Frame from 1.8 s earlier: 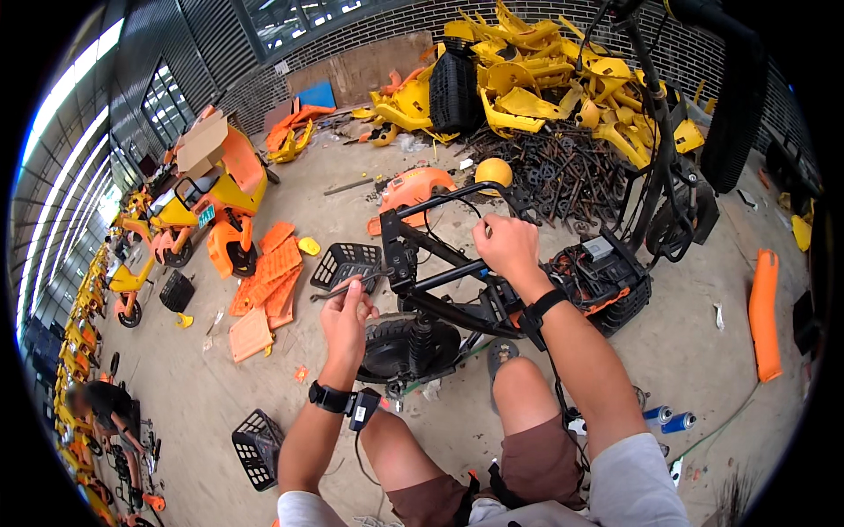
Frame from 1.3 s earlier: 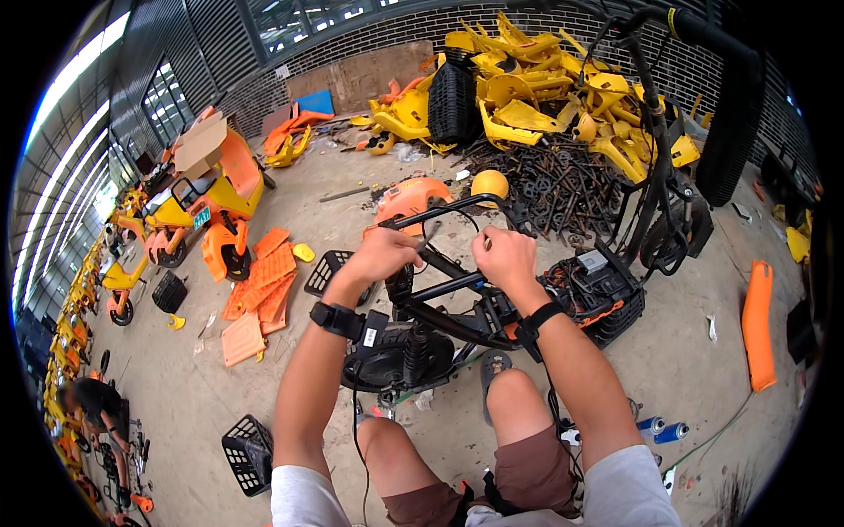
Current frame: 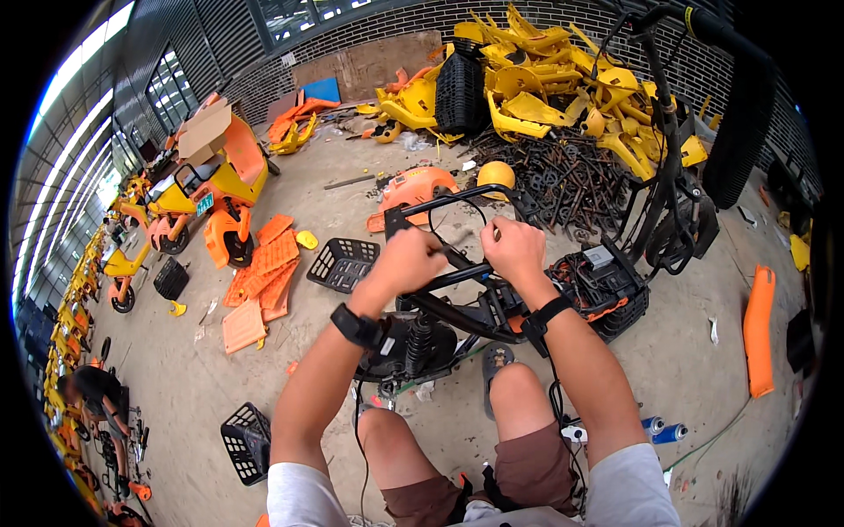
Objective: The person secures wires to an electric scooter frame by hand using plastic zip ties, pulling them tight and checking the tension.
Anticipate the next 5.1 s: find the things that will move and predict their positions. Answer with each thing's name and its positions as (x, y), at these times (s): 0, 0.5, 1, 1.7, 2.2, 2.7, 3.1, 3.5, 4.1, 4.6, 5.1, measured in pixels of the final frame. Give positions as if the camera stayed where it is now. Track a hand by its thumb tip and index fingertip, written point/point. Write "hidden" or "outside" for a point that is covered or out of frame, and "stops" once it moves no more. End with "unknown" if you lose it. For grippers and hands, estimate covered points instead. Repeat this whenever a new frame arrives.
dark metal wrench: (448, 246) (353, 289) (426, 247) (389, 390) (380, 354) (374, 349) (374, 354) (378, 353) (376, 353) (386, 350) (404, 369)
left hand: (436, 256)/(433, 254) (363, 284)/(366, 282) (418, 244)/(426, 237) (389, 382)/(404, 379) (376, 343)/(383, 341) (365, 341)/(372, 340) (368, 346)/(375, 345) (367, 343)/(376, 344) (368, 343)/(376, 344) (375, 338)/(384, 339) (403, 363)/(412, 366)
right hand: (490, 224)/(496, 233) (490, 224)/(496, 231) (491, 223)/(497, 232) (471, 228)/(475, 232) (413, 280)/(409, 267) (401, 287)/(399, 261) (402, 285)/(405, 267) (404, 270)/(403, 253) (405, 279)/(396, 260) (402, 277)/(398, 259) (398, 281)/(394, 262)

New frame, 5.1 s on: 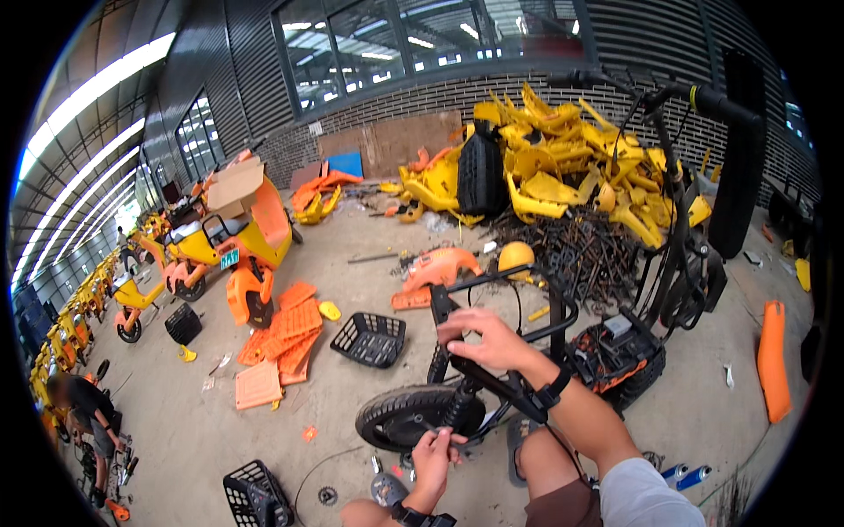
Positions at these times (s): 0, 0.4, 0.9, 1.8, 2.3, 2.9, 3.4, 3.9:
left hand: (442, 431)/(450, 433) (428, 422)/(435, 427) (433, 415)/(440, 419) (430, 418)/(436, 420) (430, 421)/(435, 422) (443, 435)/(441, 432) (449, 442)/(446, 442) (454, 437)/(451, 435)
right hand: (449, 351)/(445, 333) (450, 353)/(448, 338) (448, 351)/(446, 335) (446, 352)/(444, 339) (454, 331)/(451, 325) (428, 347)/(431, 341) (446, 348)/(447, 341) (506, 367)/(508, 354)

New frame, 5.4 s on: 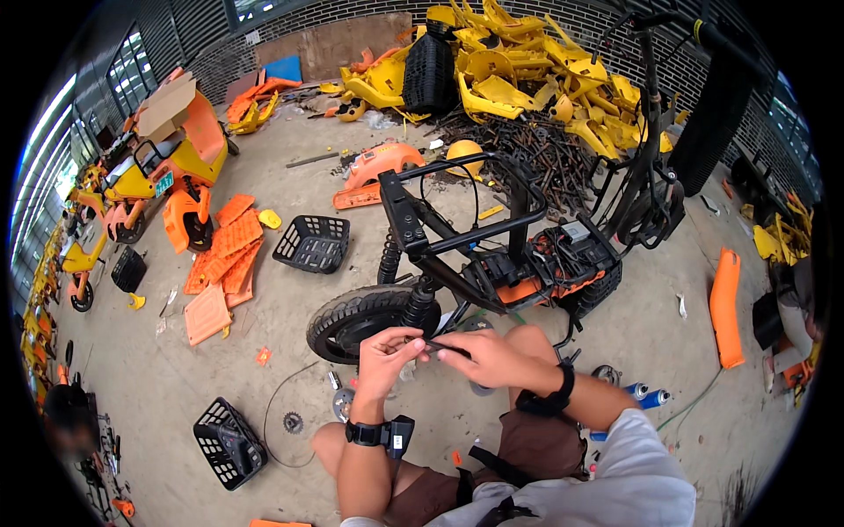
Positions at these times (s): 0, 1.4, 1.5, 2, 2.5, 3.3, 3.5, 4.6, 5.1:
dark metal wrench: (435, 347) (430, 229) (431, 225) (430, 229) (429, 204) (404, 214) (369, 219) (444, 219) (445, 212)
left hand: (420, 343)/(421, 332) (442, 366)/(434, 353) stops
right hand: (445, 358)/(438, 343) (457, 256)/(446, 240) (459, 253)/(443, 232) (449, 264)/(442, 251) (450, 212)/(428, 207) (402, 224)/(400, 213) (399, 230)/(380, 203) (428, 237)/(437, 222) (429, 226)/(433, 214)

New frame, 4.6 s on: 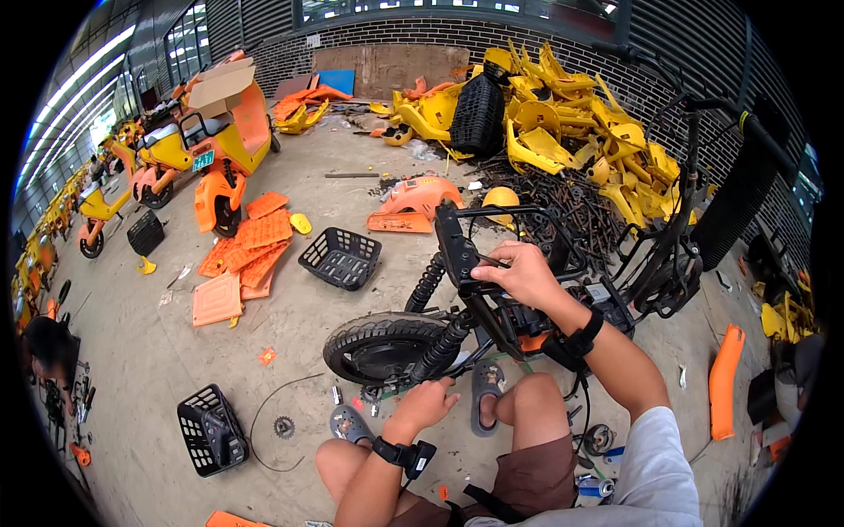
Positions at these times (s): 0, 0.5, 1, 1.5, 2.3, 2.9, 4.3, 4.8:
right hand: (476, 276)/(483, 263) (479, 267)/(482, 255) (475, 273)/(478, 261) (468, 277)/(462, 253) stops

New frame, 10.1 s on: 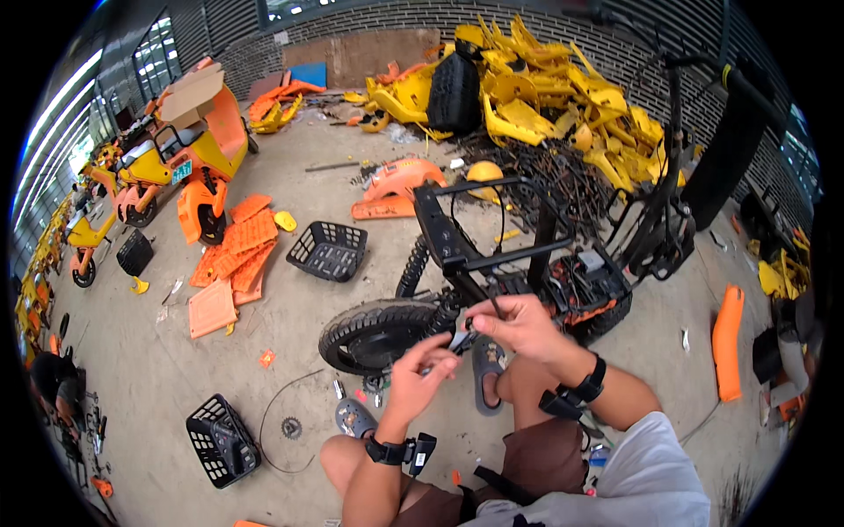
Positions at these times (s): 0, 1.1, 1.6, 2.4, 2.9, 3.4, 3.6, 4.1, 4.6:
dark metal wrench: (460, 337) (487, 355) (468, 346) (465, 353) (461, 248) (448, 250) (467, 244) (450, 222) (463, 217)
left hand: (452, 363)/(448, 339) (436, 350)/(439, 355) (438, 350)/(450, 364) (446, 353)/(451, 355) (399, 340)/(402, 333) (429, 344)/(427, 341) (444, 346)/(443, 339) (444, 344)/(443, 338) (437, 345)/(437, 339)
right hand: (471, 320)/(462, 314) (491, 327)/(469, 346) (494, 329)/(476, 340) (487, 356)/(467, 348) (486, 261)/(464, 246) (475, 271)/(458, 253) (503, 254)/(468, 243) (466, 227)/(452, 222) (465, 222)/(463, 214)

